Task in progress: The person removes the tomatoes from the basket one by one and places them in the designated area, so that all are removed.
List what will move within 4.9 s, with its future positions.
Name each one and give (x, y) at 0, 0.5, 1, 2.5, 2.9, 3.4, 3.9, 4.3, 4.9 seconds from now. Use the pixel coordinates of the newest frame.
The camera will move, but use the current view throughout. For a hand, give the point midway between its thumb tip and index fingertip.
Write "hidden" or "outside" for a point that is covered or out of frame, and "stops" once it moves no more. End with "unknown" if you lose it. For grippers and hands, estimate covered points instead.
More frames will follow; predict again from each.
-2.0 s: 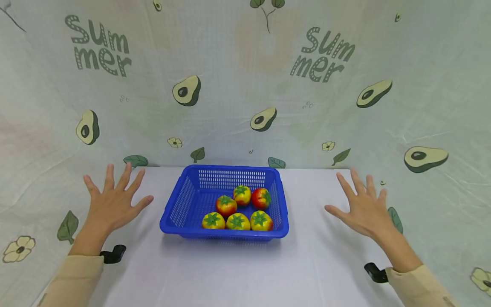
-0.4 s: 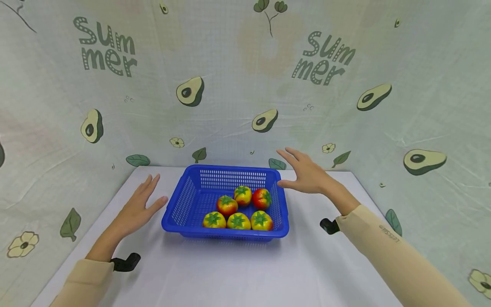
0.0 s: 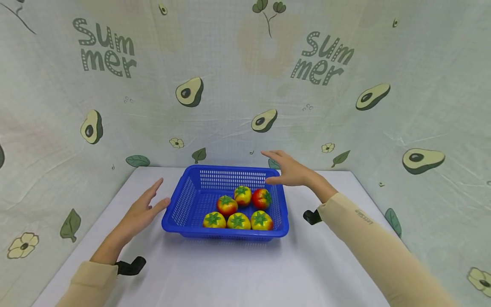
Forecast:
red and yellow tomato: (242, 196) (242, 196) (242, 196) (241, 195) (241, 196) (245, 185) (268, 171) (290, 168) (299, 175)
left hand: (163, 190) (168, 193) (170, 197) stops
right hand: (265, 167) (251, 171) (244, 180) (239, 197) (239, 197) (243, 186) (266, 171) (290, 168) (300, 175)

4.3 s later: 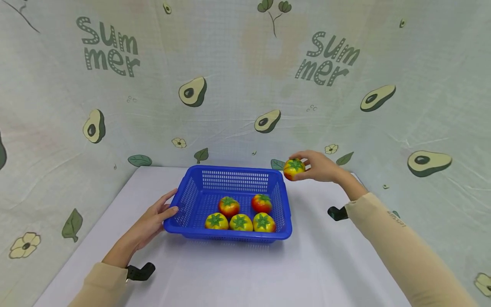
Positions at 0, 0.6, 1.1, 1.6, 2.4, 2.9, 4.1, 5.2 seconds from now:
red and yellow tomato: (294, 170) (303, 177) (304, 184) (302, 190) stops
right hand: (294, 169) (303, 177) (305, 183) (303, 189) (303, 191) (303, 190) (282, 175) (241, 184)

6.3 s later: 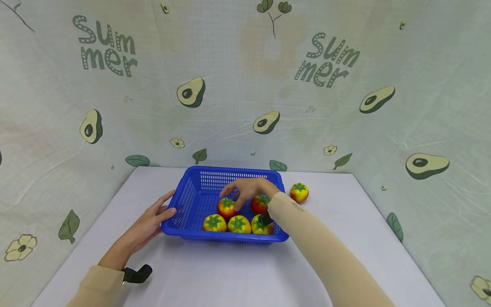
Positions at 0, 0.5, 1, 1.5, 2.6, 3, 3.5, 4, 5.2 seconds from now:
red and yellow tomato: (227, 208) (227, 208) (232, 200) (251, 178) (316, 173) (322, 182) (324, 192) (324, 196) (324, 196)
right hand: (226, 206) (225, 210) (230, 201) (251, 177) (320, 172) (326, 181) (329, 191) (328, 194) (300, 182)

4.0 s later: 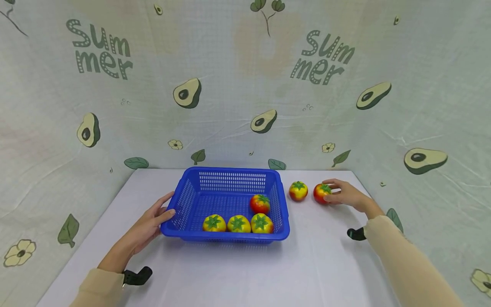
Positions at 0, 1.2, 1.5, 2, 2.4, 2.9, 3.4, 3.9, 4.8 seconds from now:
right hand: (327, 192) (298, 180) (285, 184) (267, 192) (261, 196) (256, 203) (257, 208) (255, 210) (251, 201)

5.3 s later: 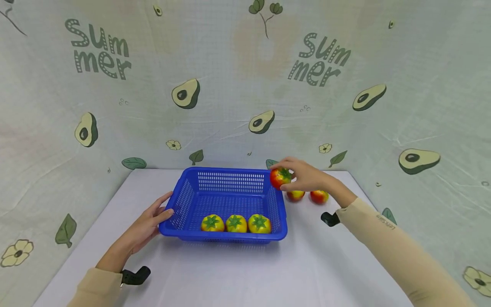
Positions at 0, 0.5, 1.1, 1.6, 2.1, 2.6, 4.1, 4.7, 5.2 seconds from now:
red and yellow tomato: (281, 178) (322, 176) (346, 184) (348, 191) (347, 196) (345, 195) hidden (342, 194) (342, 194)
right hand: (277, 180) (320, 177) (344, 184) (348, 192) (348, 195) (346, 194) (269, 174) (231, 190) (214, 208)

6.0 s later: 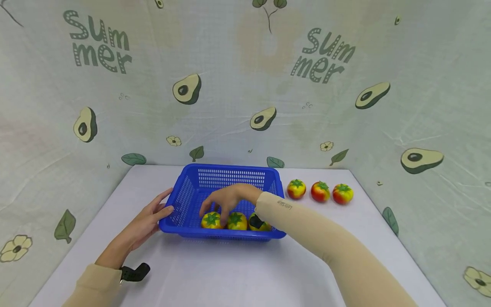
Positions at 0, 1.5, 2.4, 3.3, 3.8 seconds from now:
red and yellow tomato: (212, 222) (257, 173) (306, 179) (307, 202) (307, 210)
right hand: (209, 226) (255, 175) (306, 179) (308, 202) (306, 209)

